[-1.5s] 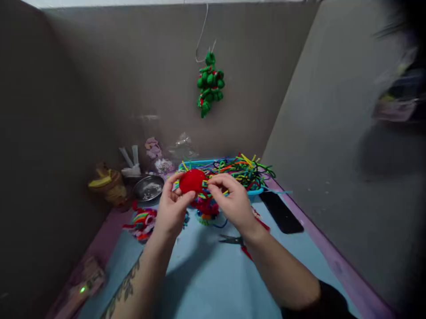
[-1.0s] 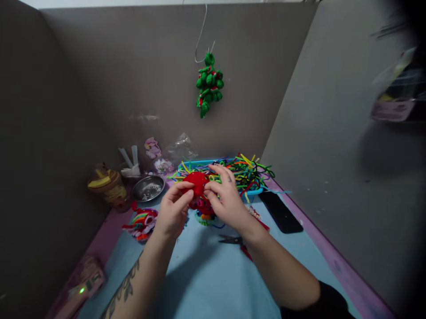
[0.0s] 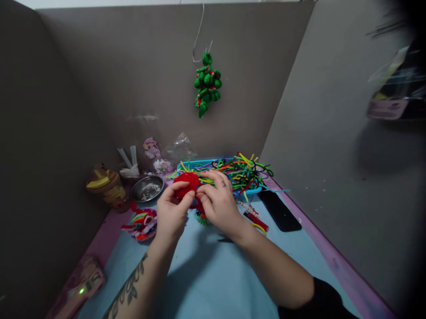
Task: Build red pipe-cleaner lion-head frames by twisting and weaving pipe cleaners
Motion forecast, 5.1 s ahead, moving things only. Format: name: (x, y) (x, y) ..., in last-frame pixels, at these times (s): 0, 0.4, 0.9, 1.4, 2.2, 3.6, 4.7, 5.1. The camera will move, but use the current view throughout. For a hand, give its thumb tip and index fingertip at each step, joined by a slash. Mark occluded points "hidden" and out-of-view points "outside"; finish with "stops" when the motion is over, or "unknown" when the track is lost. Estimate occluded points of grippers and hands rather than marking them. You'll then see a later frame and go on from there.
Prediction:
red woven pipe-cleaner frame: (188, 184) (191, 185) (190, 184) (192, 182) (193, 181) stops
left hand: (193, 192)/(188, 185) (199, 199)/(194, 182) (193, 193)/(189, 183) (186, 186)/(182, 172) (189, 187)/(184, 177) (197, 191)/(190, 180) (196, 190)/(192, 181) (194, 189)/(187, 180)
right hand: (202, 193)/(197, 194) (208, 187)/(203, 191) (207, 188)/(202, 189) (207, 188)/(202, 190) (202, 188)/(206, 192) (210, 184)/(208, 187) (206, 185)/(206, 191) (206, 187)/(205, 194)

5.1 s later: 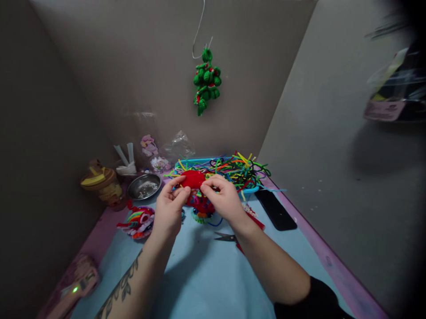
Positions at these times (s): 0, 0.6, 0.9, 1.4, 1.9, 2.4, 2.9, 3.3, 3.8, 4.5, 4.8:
red woven pipe-cleaner frame: (193, 182) (191, 180) (191, 179) (187, 178) (176, 177) (173, 176) (178, 177) (188, 180) (181, 178) stops
left hand: (191, 188)/(184, 179) (188, 186)/(182, 173) (185, 185)/(182, 174) (181, 184)/(179, 176) (171, 180)/(168, 172) (170, 181)/(169, 173) (172, 180)/(171, 173) (176, 185)/(177, 177) (171, 182)/(170, 174) (176, 184)/(175, 176) (183, 190)/(184, 182)
right hand: (203, 185)/(202, 192) (204, 185)/(202, 189) (206, 185)/(203, 185) (208, 183)/(205, 185) (219, 184)/(215, 187) (225, 176)/(226, 177) (225, 175)/(228, 175) (212, 182)/(214, 183) (206, 191)/(202, 181) (208, 190)/(203, 185) (191, 215)/(183, 210)

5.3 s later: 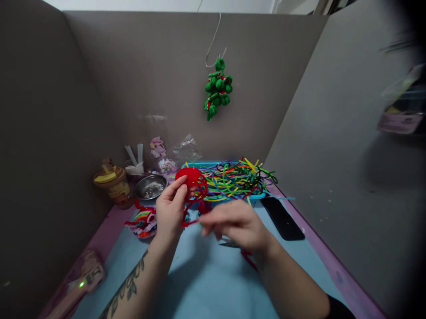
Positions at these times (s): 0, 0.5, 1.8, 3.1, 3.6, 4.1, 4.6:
red woven pipe-cleaner frame: (190, 180) (199, 181) (205, 184) (205, 183) (191, 178) (186, 177) (196, 178)
left hand: (187, 185)/(186, 178) (196, 190)/(195, 182) (203, 194)/(202, 185) (202, 197)/(201, 189) (190, 188)/(188, 180) (179, 180)/(177, 174) (194, 188)/(192, 178)
right hand: (213, 227)/(196, 226) (215, 192)/(213, 188) (222, 190)/(217, 191) (214, 192)/(214, 198) (226, 239)/(199, 213) (296, 185)/(284, 184) (206, 196)/(204, 186)

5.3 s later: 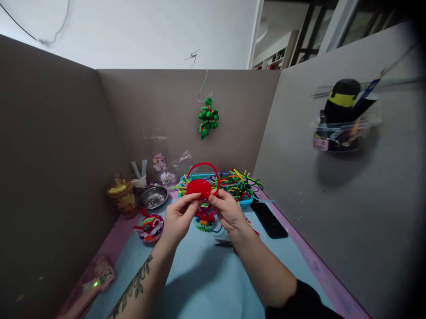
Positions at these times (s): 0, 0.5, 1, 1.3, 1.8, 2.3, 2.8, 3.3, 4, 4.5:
left hand: (199, 202)/(201, 197) (201, 198)/(198, 190) (202, 195)/(198, 192) (201, 197)/(195, 189) (201, 197)/(196, 190) (199, 195)/(192, 189) (201, 195)/(194, 185) (198, 193)/(185, 183) stops

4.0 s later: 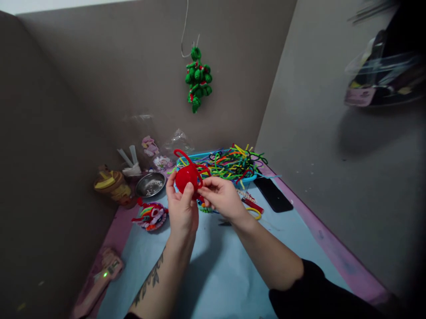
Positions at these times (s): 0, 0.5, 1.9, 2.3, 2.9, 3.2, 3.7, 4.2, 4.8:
red woven pipe-cleaner frame: (188, 180) (189, 180) (208, 174) (197, 177) (191, 175) (192, 175) (191, 175) (199, 173) (203, 174)
left hand: (192, 183)/(176, 173) (194, 183)/(178, 172) (197, 186)/(186, 176) (202, 191)/(200, 180) (193, 187)/(191, 180) (195, 187)/(192, 181) (195, 188)/(193, 182) (197, 190)/(186, 189) (190, 182)/(188, 178)
right hand: (196, 189)/(200, 190) (199, 186)/(204, 188) (227, 166)/(217, 165) (212, 175)/(205, 176) (207, 180)/(203, 184) (205, 182)/(206, 182) (203, 180)/(202, 181) (210, 177)/(208, 173) (212, 174)/(212, 173)

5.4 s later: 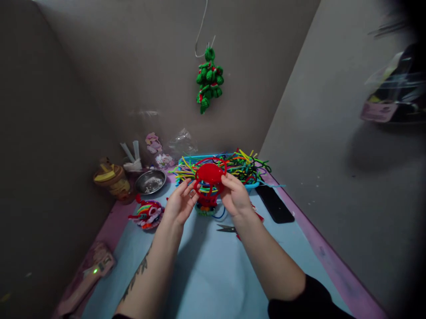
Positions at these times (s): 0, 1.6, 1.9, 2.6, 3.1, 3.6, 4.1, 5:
red woven pipe-cleaner frame: (210, 175) (247, 163) (248, 162) (247, 162) (247, 162) (244, 162) (230, 169) (204, 176)
pink multicolored pipe-cleaner lion head: (148, 214) (140, 214) (142, 213) (144, 213) (144, 207) (146, 209) (150, 204) (150, 204)
left hand: (190, 181)/(190, 181) (131, 203)/(127, 200) unknown
right hand: (219, 176)/(217, 173) (260, 164)/(258, 161) (261, 164)/(259, 163) (260, 164)/(258, 160) (261, 164)/(258, 161) (257, 164)/(255, 162) (241, 168)/(240, 165) (212, 178)/(212, 179)

